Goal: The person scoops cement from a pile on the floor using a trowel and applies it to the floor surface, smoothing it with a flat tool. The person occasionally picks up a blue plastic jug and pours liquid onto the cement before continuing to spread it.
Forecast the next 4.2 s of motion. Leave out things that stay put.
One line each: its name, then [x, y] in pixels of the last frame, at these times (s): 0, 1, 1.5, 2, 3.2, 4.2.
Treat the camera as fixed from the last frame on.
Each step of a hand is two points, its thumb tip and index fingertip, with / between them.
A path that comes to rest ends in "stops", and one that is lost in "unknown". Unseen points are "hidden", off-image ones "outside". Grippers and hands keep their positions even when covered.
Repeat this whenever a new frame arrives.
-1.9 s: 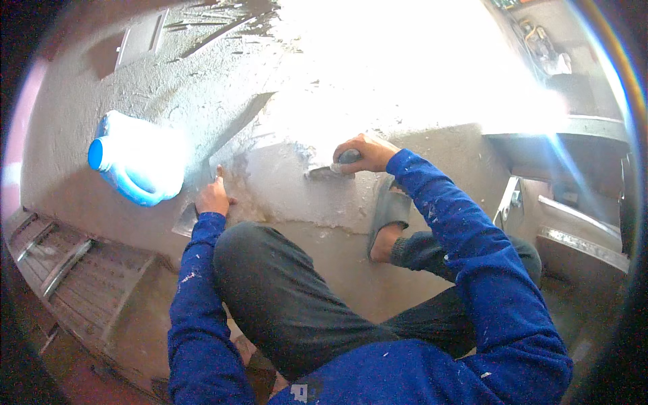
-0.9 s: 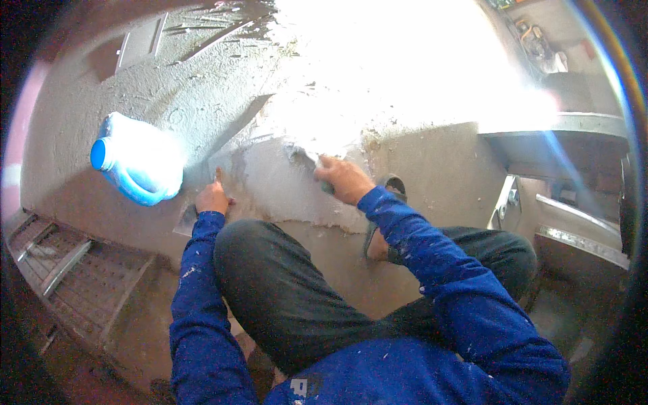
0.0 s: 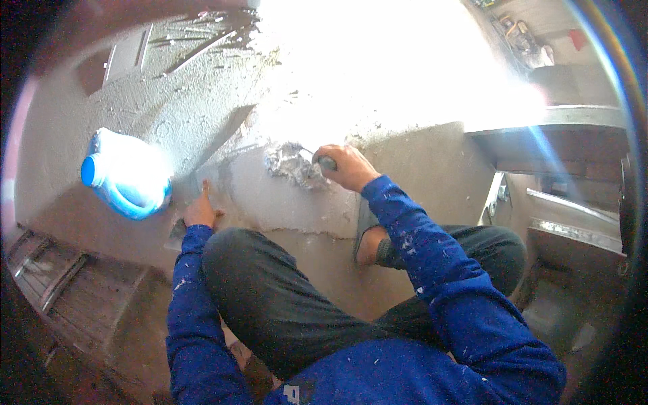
pointed trowel with handle: [316, 157] [345, 186] [304, 168] [286, 188] [286, 183] [313, 142]
flat rectangular metal scraper: [176, 235] [179, 234] [181, 234] [180, 235] [155, 201] [259, 191]
left hand: [218, 213]/[204, 180] [219, 210]/[205, 178] [219, 210]/[206, 178] [220, 211]/[205, 178] [131, 140]/[154, 145] [238, 190]/[248, 183]
right hand: [323, 172]/[318, 160] [347, 187]/[351, 180] [295, 166]/[304, 160] [298, 204]/[290, 199] [314, 188]/[300, 181] [340, 163]/[335, 149]

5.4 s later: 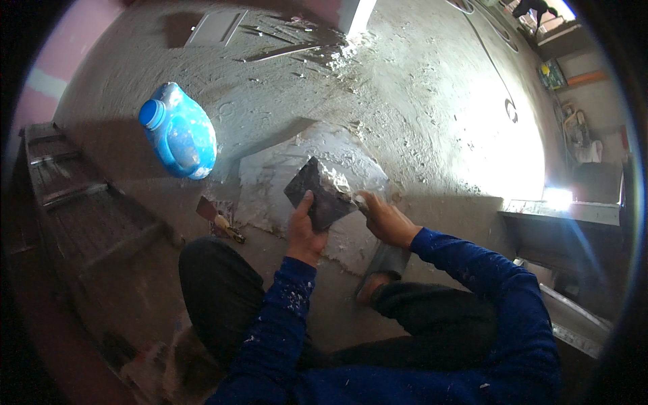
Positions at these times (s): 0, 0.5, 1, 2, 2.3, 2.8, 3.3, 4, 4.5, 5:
pointed trowel with handle: [350, 196] [371, 177] [337, 197] [373, 164] [376, 208] [373, 222] [386, 186] [345, 174] [317, 172] [305, 164]
flat rectangular metal scraper: [319, 193] [313, 199] [327, 210] [313, 182] [328, 186] [324, 190] [322, 200] [276, 175] [247, 199] [246, 218]
left hand: [309, 191]/[317, 182] [308, 199]/[308, 194] [322, 208]/[323, 210] [303, 182]/[308, 170] [309, 178]/[323, 173] [310, 185]/[316, 175] [308, 196]/[309, 192] [270, 187]/[266, 179] [251, 176]/[245, 167] [251, 198]/[252, 167]
right hand: [372, 216]/[362, 192] [387, 196]/[391, 190] [361, 212]/[370, 218] [392, 158]/[377, 198] [373, 210]/[365, 187] [363, 195]/[358, 191] [385, 185]/[403, 188] [368, 180]/[379, 184] [335, 176]/[331, 170] [324, 169]/[327, 168]

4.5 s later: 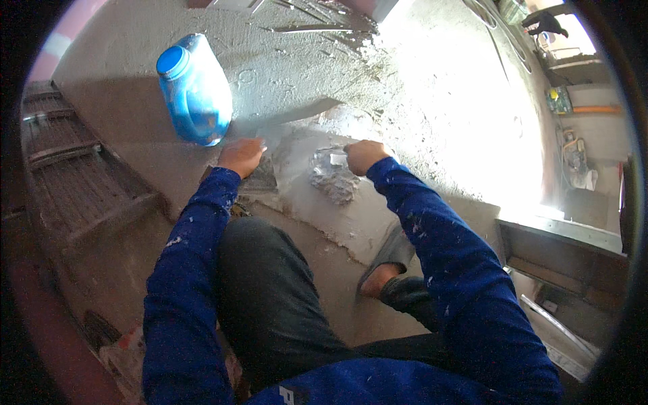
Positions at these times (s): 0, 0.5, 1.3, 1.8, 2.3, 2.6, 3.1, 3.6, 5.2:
pointed trowel with handle: [337, 155] [326, 144] [340, 174] [349, 207] [363, 211] [355, 205] [356, 191] [357, 178] [377, 193]
flat rectangular metal scraper: [259, 174] [252, 195] [253, 195] [250, 191] [247, 186] [249, 191] stops
left hand: [267, 149]/[260, 140] [260, 174]/[265, 140] stops
right hand: [356, 161]/[351, 154] [346, 152]/[347, 152] [359, 184]/[356, 185] [344, 234]/[346, 215] [362, 234]/[360, 218] [349, 229]/[346, 214] [358, 215]/[354, 199] [355, 201]/[353, 188] [384, 213]/[386, 209]

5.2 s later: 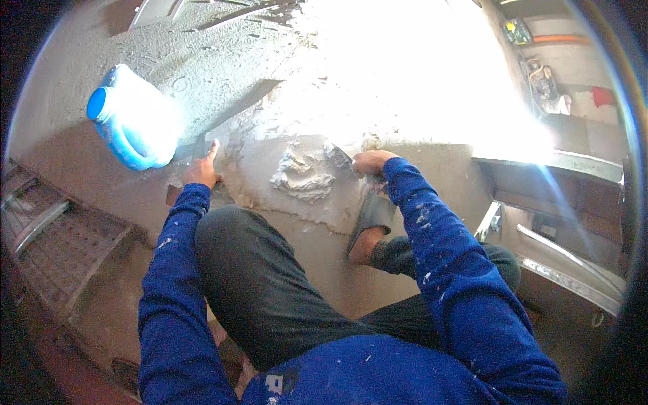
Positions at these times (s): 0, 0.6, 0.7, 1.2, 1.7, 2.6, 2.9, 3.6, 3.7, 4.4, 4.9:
pointed trowel with handle: [341, 158] [336, 185] [330, 192] [325, 165] [316, 208] [306, 198] [305, 161] [334, 164] [332, 161] [319, 165] [309, 156]
right hand: [354, 176]/[355, 171] [335, 205]/[339, 205] [321, 196]/[323, 196] [328, 154]/[328, 161] [314, 209]/[312, 205] [315, 188]/[309, 194] [322, 140]/[318, 145] [337, 187]/[342, 175] [333, 187]/[338, 172] [323, 185]/[322, 177] [313, 180]/[312, 170]

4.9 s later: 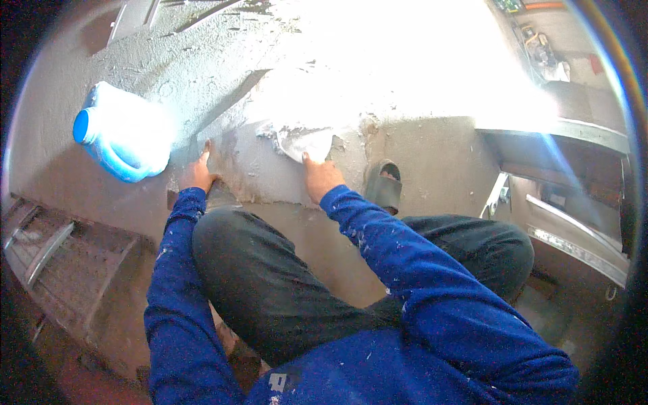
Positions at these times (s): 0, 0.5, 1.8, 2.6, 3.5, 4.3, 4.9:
pointed trowel with handle: [306, 146] [313, 137] [321, 129] [327, 138] [325, 134] [325, 143] [326, 144]
flat rectangular metal scraper: [219, 196] [218, 196] [130, 183] [159, 241] [193, 241] [206, 240] [212, 232]
blue plastic jug: [124, 133] [124, 133] [122, 130] [195, 149] [253, 164] [266, 167] [275, 161]
left hand: [218, 175]/[207, 140] [217, 175]/[209, 143] [111, 150]/[97, 160] [163, 175]/[146, 128] [218, 189]/[246, 138] [238, 190]/[261, 143] [245, 183]/[267, 138]
right hand: [313, 170]/[310, 160] [321, 162]/[317, 150] [343, 144]/[336, 139] [345, 141]/[339, 141] [343, 138]/[335, 137] stops

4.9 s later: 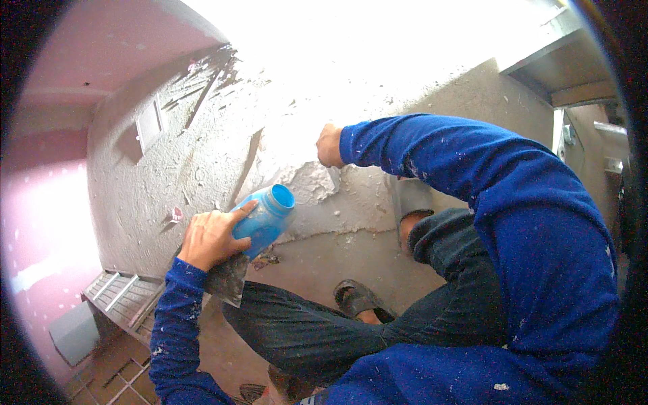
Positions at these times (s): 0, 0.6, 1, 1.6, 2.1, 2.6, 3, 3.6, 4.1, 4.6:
pointed trowel with handle: [332, 172] [335, 173] [334, 174] [328, 177] [288, 182] [275, 204] [307, 183] [299, 190] [319, 171] [332, 160]
flat rectangular metal scraper: [227, 279] [229, 276] [229, 276] [190, 265] [203, 226] [172, 253] [192, 252] [207, 235] [199, 214] [287, 182]
blue plastic jug: [259, 219] [262, 215] [262, 214] [195, 214] [167, 204] [164, 216] stops
left hand: [245, 241]/[251, 202] [250, 236]/[256, 199] [250, 235]/[254, 198] [177, 225]/[165, 218] [175, 213]/[162, 222] [139, 255]/[139, 252] [157, 243]/[167, 241] [172, 221]/[179, 214] [165, 207]/[193, 203] [264, 181]/[269, 186]
right hand: [340, 161]/[336, 161] [342, 160]/[338, 158] [342, 160]/[338, 158] [346, 163]/[346, 160] [292, 181]/[300, 175] [289, 202]/[292, 198] [316, 182]/[319, 179] [308, 187]/[310, 180] [330, 173]/[338, 167] [350, 167]/[345, 168]

